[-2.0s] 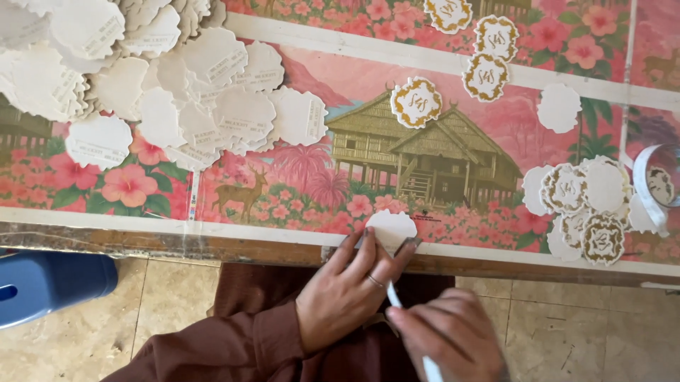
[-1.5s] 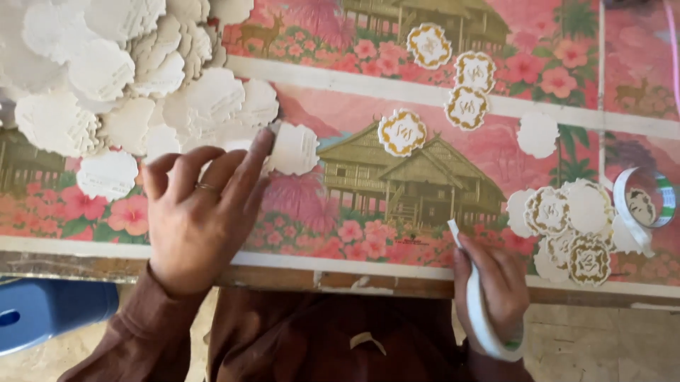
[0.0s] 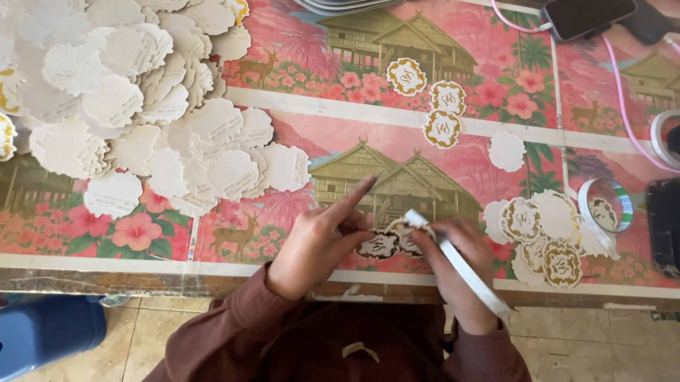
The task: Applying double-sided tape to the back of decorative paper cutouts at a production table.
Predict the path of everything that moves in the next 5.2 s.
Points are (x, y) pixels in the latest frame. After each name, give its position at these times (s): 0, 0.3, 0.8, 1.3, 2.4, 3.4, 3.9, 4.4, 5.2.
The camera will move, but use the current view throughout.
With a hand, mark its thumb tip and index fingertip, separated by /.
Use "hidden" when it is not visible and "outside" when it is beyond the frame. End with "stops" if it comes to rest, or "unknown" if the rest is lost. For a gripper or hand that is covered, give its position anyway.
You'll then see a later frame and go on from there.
roll of white double-sided tape: (475, 278) (487, 278) (458, 291) (467, 293) (471, 303) (469, 295) (500, 297) (466, 314) (477, 331)
small cutter blade: (370, 180) (392, 256) (349, 263) (361, 266) (402, 192) (396, 201) (411, 273) (371, 267) (385, 272)
white and gold paper cutout: (402, 231) (373, 244) (350, 251) (352, 253) hidden hidden hidden hidden hidden
white and gold paper cutout: hidden (405, 231) (405, 231) (405, 231) (406, 238) (404, 250) (375, 259) stops
left hand: (370, 237)/(371, 177) (361, 264)/(376, 249) (322, 286)/(347, 263) (340, 296)/(363, 268) (389, 248)/(399, 193) (393, 254)/(392, 205) (352, 248)/(412, 266) (343, 292)/(369, 269) (393, 314)/(388, 271)
right hand: (412, 235)/(426, 233) (454, 224)/(470, 208) (389, 264)/(378, 236) (399, 262)/(399, 239) (413, 253)/(423, 233) (408, 258)/(426, 260) (444, 255)/(448, 238) (398, 279)/(393, 251) (430, 275)/(433, 263)

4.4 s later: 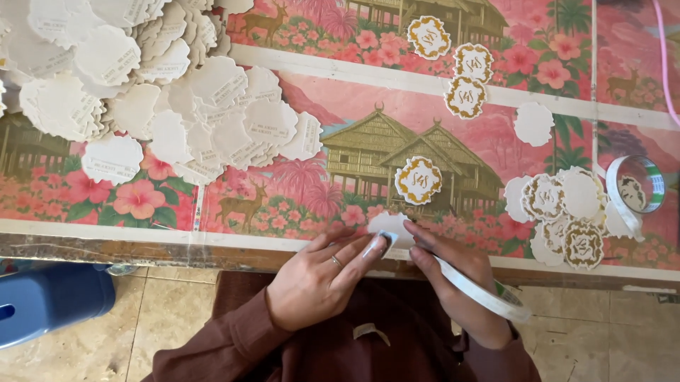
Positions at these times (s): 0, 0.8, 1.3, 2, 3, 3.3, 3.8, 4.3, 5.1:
roll of white double-sided tape: (483, 291) (494, 309) (499, 282) (456, 284) (486, 259) (516, 272) (494, 305) (481, 303) (473, 263)
small cutter blade: (385, 241) (398, 246) (425, 287) (427, 170) (411, 172) (424, 231) (389, 192) (393, 208) (391, 228)
white and gold paper cutout: (391, 233) (393, 229) (390, 262) hidden hidden hidden hidden hidden hidden
white and gold paper cutout: (419, 180) (419, 180) (419, 180) (410, 208) (410, 213) (394, 215) (389, 215) stops
left hand: (355, 265)/(383, 242) (405, 289)/(402, 245) (390, 297)/(426, 288) (404, 213)/(428, 166) (408, 216)/(414, 172) (391, 238)/(426, 231) (404, 273)/(389, 189) (389, 264)/(390, 208) (359, 253)/(391, 231)
right hand: (412, 254)/(407, 225) (445, 250)/(449, 238) (442, 229)/(453, 205) (423, 220)/(425, 211) (423, 211)/(431, 205) (465, 220)/(463, 208) (420, 277)/(410, 261) (411, 269)/(408, 258) (410, 223)/(402, 206)

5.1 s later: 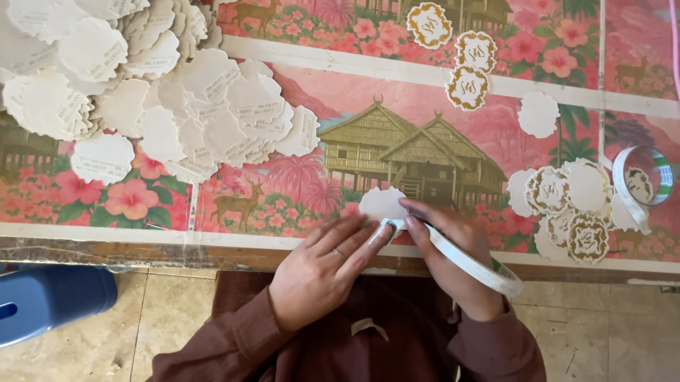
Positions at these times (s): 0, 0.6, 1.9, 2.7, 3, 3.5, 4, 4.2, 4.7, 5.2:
roll of white double-sided tape: (475, 261) (492, 267) (488, 287) (464, 286) (460, 273) (451, 253) (448, 261) (446, 262) (464, 269) (498, 277)
small cutter blade: (390, 227) (389, 225) (336, 116) (365, 176) (364, 193) (358, 240) (366, 229) (364, 230) (372, 223) (367, 282)
white and gold paper cutout: hidden hidden (349, 192) (359, 208) (363, 212) (358, 214) (361, 215) (360, 214) (360, 216) (334, 258)
left hand: (357, 253)/(389, 230) (407, 276)/(390, 224) (338, 174)/(335, 113) (351, 221)/(361, 180) (347, 229)/(361, 194) (337, 263)/(355, 241) (369, 267)/(369, 230) (380, 276)/(367, 229) (397, 275)/(376, 223) (328, 287)/(360, 284)
right hand: (409, 220)/(401, 203) (428, 222)/(431, 208) (436, 233)/(432, 217) (405, 231)/(410, 212) (395, 227)/(386, 204) (379, 221)/(365, 199) (383, 216)/(386, 205) (383, 217)/(385, 206) (403, 219)/(405, 193) (464, 225)/(467, 211)

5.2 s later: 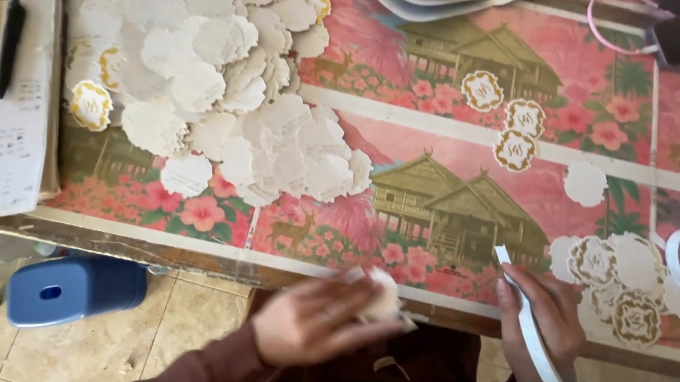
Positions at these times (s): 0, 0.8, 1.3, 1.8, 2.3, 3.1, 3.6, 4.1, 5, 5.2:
roll of white double-sided tape: (537, 340) (562, 191) (567, 214) (548, 269) (537, 339) (503, 328) outside (580, 147) (533, 281) (577, 322)
small cutter blade: (406, 323) (442, 192) (457, 165) (439, 153) (415, 281) (423, 290) (428, 281) (337, 173) (416, 183) (442, 283)
white and gold paper cutout: (515, 150) (504, 148) (501, 162) (464, 208) (412, 265) (409, 264) (408, 266) hidden hidden hidden
white and gold paper cutout: (524, 118) (524, 118) (524, 118) (524, 118) (524, 118) (524, 118) (524, 118) (517, 116) (443, 232) (408, 271)
left hand: (367, 322)/(399, 324) (422, 233)/(441, 194) (442, 217)/(459, 159) (446, 213)/(440, 147) (394, 305)/(411, 279) (393, 309)/(423, 291) (428, 328)/(433, 288) (330, 200)/(341, 168) (428, 240)/(416, 180) (403, 284)/(438, 280)
right hand: (503, 281)/(508, 268) (498, 163)/(523, 141) (516, 169)/(528, 165) (493, 221)/(492, 195) (467, 295)/(473, 254) (443, 269)/(443, 257) (451, 321)/(452, 309) (509, 128)/(525, 120) (471, 240)/(460, 234) (516, 262)/(521, 238)

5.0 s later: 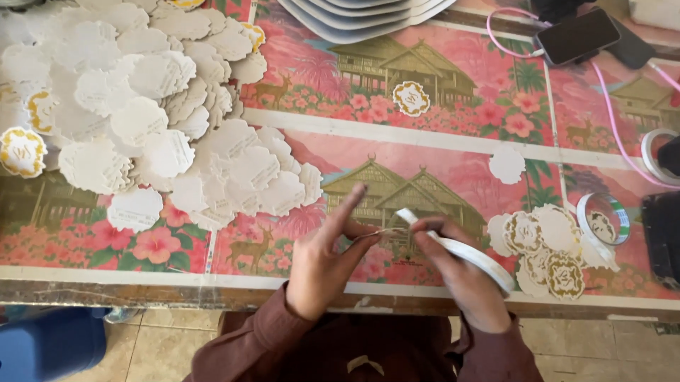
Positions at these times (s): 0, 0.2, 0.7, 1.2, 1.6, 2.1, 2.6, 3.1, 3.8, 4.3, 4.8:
roll of white double-sided tape: (474, 262) (514, 291) (444, 323) (462, 330) outside (483, 319) (482, 303) (482, 319) (497, 324) (475, 344) (455, 358)
small cutter blade: (360, 190) (393, 276) (353, 291) (374, 293) (383, 289) (259, 166) (436, 77) (416, 98) (420, 274) (368, 284) (375, 283)
white and gold paper cutout: (389, 230) (358, 269) (356, 273) (361, 274) (364, 279) (243, 171) hidden hidden hidden hidden hidden
white and gold paper cutout: (410, 99) (410, 99) (410, 99) (410, 99) (410, 99) (410, 99) (415, 104) (397, 133) (393, 268) (378, 278) (379, 275)
left hand: (379, 240)/(358, 187) (360, 283)/(389, 273) (332, 313)/(351, 289) (350, 316)/(375, 295) (363, 315)/(386, 289) (262, 187)/(263, 163) (405, 109)/(442, 78) (393, 150)/(421, 97) (395, 276)/(425, 273) (345, 310)/(366, 287) (357, 309)/(376, 283)
right hand: (418, 235)/(409, 230) (458, 248)/(460, 226) (379, 292)/(371, 267) (406, 285)/(406, 270) (393, 348)/(391, 334) (448, 266)/(452, 253) (447, 263)/(442, 255) (441, 262)/(440, 253) (465, 278)/(472, 263) (414, 301)/(409, 278) (397, 300)/(401, 278)

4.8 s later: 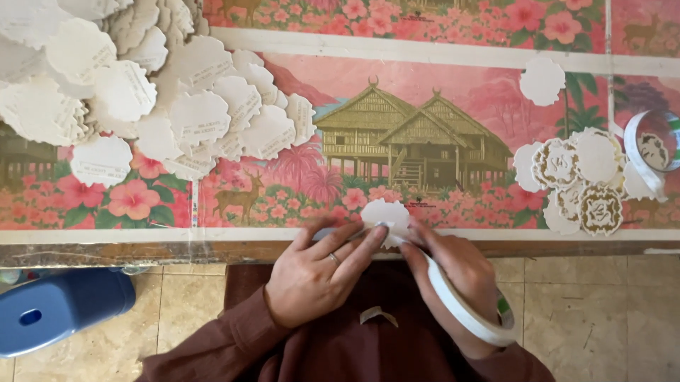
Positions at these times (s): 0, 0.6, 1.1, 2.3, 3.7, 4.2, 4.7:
roll of white double-sided tape: (472, 306) (535, 328) (601, 129) (523, 208) (501, 283) (543, 274) (500, 270)
small cutter blade: (381, 229) (412, 262) (232, 101) (408, 113) (366, 171) (437, 220) (364, 172)
white and gold paper cutout: (386, 221) (392, 236) (208, 80) (191, 93) stops
white and gold paper cutout: (542, 81) (542, 81) (542, 83) (431, 189) (387, 260) (395, 253) (368, 220)
left hand: (362, 258)/(383, 230) (379, 275)/(414, 261) (248, 134)/(230, 96) (425, 190)/(407, 109) (379, 228)/(368, 168) (387, 261)/(433, 220) (354, 216)/(355, 173)
right hand: (407, 247)/(412, 223) (470, 250)/(488, 247) (533, 108)/(554, 93) (463, 185)/(439, 194) (428, 251)/(414, 219) (489, 229)/(487, 206) (432, 244)/(414, 221)

